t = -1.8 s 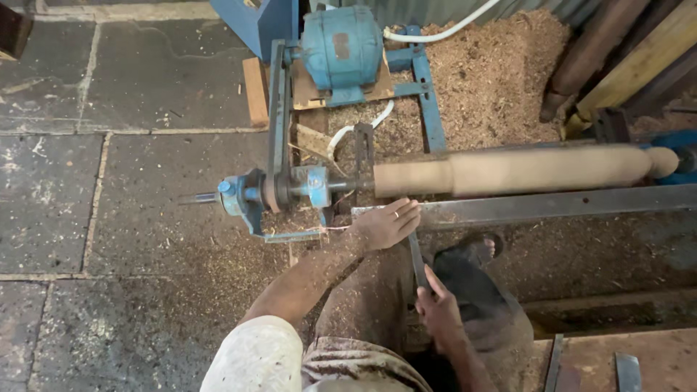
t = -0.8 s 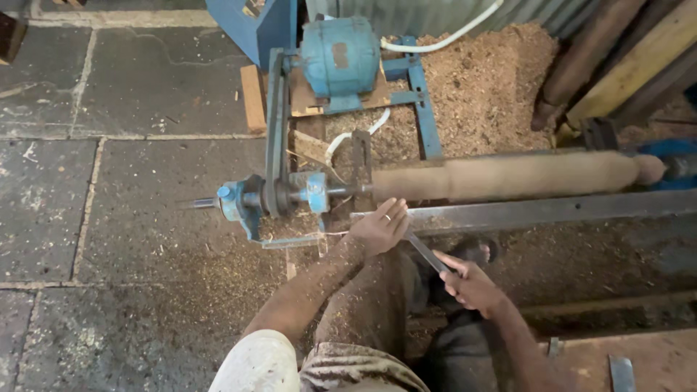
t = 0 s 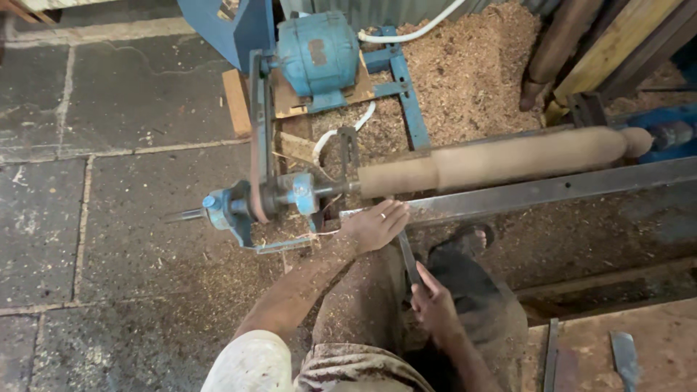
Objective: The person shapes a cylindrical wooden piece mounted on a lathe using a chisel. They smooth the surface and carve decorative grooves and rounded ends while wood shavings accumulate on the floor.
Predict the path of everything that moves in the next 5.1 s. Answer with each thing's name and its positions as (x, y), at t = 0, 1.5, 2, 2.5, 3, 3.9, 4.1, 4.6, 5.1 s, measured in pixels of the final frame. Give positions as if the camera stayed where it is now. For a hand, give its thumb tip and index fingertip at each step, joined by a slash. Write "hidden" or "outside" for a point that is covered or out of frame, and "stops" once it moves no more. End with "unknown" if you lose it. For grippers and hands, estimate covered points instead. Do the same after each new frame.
long steel turning chisel: (409, 261) (427, 253) (435, 247) (440, 251) (353, 278) (449, 261) (440, 264) (446, 253) (444, 254)
left hand: (391, 231)/(404, 212) (415, 227)/(425, 211) (414, 220)/(420, 204) (413, 227)/(425, 212) (356, 291)/(364, 270) (455, 279)/(447, 267) (422, 246)/(447, 229) (426, 228)/(446, 212) (427, 228)/(444, 214)
right hand: (414, 288)/(416, 265) (433, 284)/(434, 263) (451, 279)/(446, 254) (456, 272)/(450, 249) (385, 301)/(381, 278) (445, 304)/(439, 305) (444, 296)/(433, 306) (453, 284)/(451, 262) (446, 286)/(447, 265)

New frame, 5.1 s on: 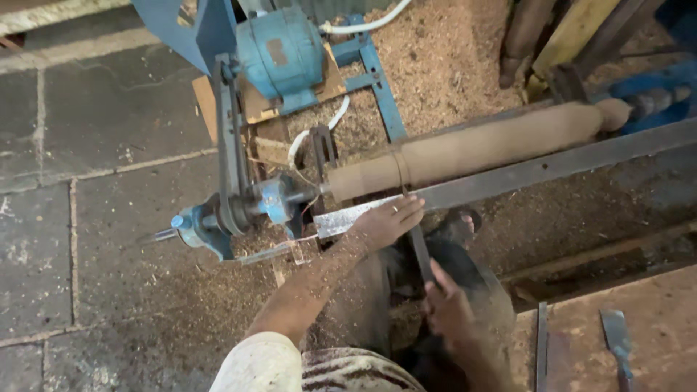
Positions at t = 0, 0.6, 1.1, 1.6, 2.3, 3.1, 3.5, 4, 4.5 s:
right hand: (425, 286)/(426, 262) (423, 285)/(426, 259) (432, 279)/(432, 256) (410, 282)/(416, 257) (430, 282)/(431, 255) (444, 274)/(438, 251) (427, 279)/(427, 255) (424, 282)/(422, 258) (444, 273)/(439, 252)

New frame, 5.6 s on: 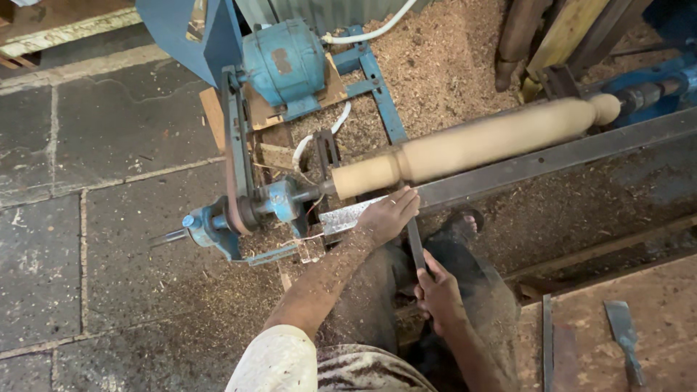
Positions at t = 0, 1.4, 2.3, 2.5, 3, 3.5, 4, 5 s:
long steel turning chisel: (416, 246) (421, 243) (376, 272) (428, 253) (422, 247) (428, 238) (416, 246) (373, 256)
left hand: (413, 214)/(415, 197) (410, 210)/(419, 195) (402, 293)/(397, 271) (417, 248)/(420, 243) (400, 225)/(421, 209) (401, 220)/(413, 201) (399, 222)/(413, 204) (353, 233)/(362, 216)
right hand: (418, 271)/(417, 250) (424, 268)/(426, 247) (419, 290)/(413, 270) (427, 282)/(442, 257) (428, 273)/(425, 259) (440, 261)/(434, 240) (418, 269)/(417, 249) (381, 286)/(384, 261)

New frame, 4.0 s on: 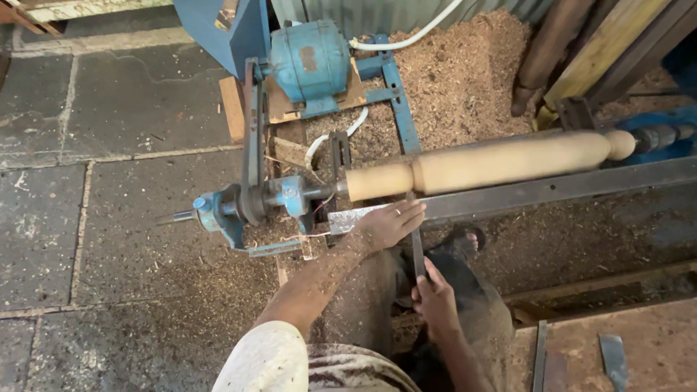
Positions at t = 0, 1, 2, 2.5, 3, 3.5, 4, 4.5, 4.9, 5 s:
long steel turning chisel: (418, 255) (375, 261) (369, 266) (372, 264) (370, 259) (376, 260) stops
left hand: (404, 230)/(420, 213) (358, 235)/(370, 220) (353, 243)/(366, 226) (364, 236)/(359, 250) (365, 218)/(375, 228) (363, 217)/(378, 229) (356, 238)/(359, 228) (367, 235)/(383, 218) stops
right hand: (418, 278)/(419, 258) (380, 291)/(385, 266) (369, 291)/(374, 269) (372, 292)/(373, 270) (371, 289)/(373, 266) (378, 288)/(379, 265) (379, 290)/(381, 266) (376, 288)/(381, 265) (380, 285)/(382, 261) (380, 284)/(382, 260)

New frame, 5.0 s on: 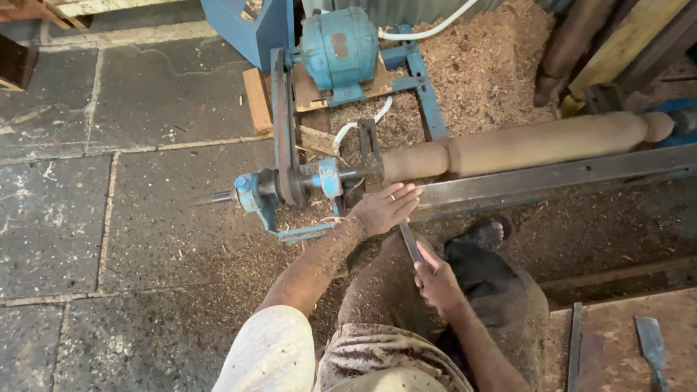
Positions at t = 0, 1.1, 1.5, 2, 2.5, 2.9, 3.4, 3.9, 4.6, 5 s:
right hand: (416, 266)/(416, 244) (413, 266)/(414, 245) (400, 271)/(407, 251) (408, 269)/(412, 247) (413, 266)/(416, 244) (416, 262)/(416, 239) (404, 271)/(409, 249) (408, 270)/(412, 248) (418, 265)/(418, 242) (403, 272)/(411, 252)

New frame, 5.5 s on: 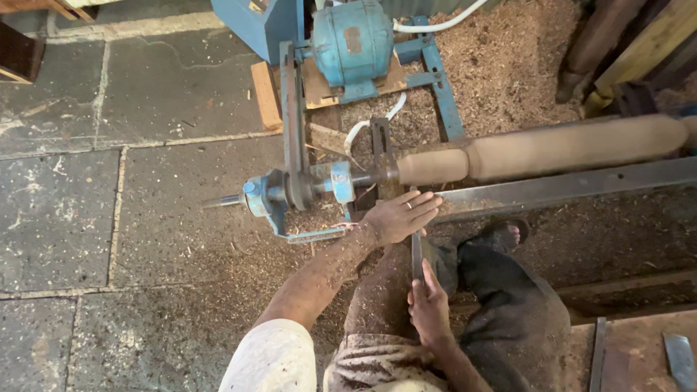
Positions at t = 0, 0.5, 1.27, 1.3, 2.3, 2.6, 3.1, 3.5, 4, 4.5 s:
long steel turning chisel: (417, 255) (420, 252) (428, 249) (428, 249) (419, 259) (421, 253) (423, 251) (424, 249) (429, 248) (434, 250)
left hand: (426, 233)/(437, 207) (425, 230)/(435, 206) (417, 219)/(431, 200) (418, 219)/(432, 199) (393, 242)/(424, 230) (411, 230)/(428, 214) (417, 222)/(430, 208) (411, 223)/(427, 208) (412, 222)/(426, 208) (406, 227)/(419, 210)
right hand: (414, 283)/(424, 261) (418, 282)/(425, 260) (432, 275)/(430, 250) (433, 275)/(432, 250) (422, 294)/(426, 273) (420, 288)/(425, 267) (423, 284)/(429, 262) (427, 283)/(431, 261) (436, 279)/(436, 255) (446, 276)/(442, 252)

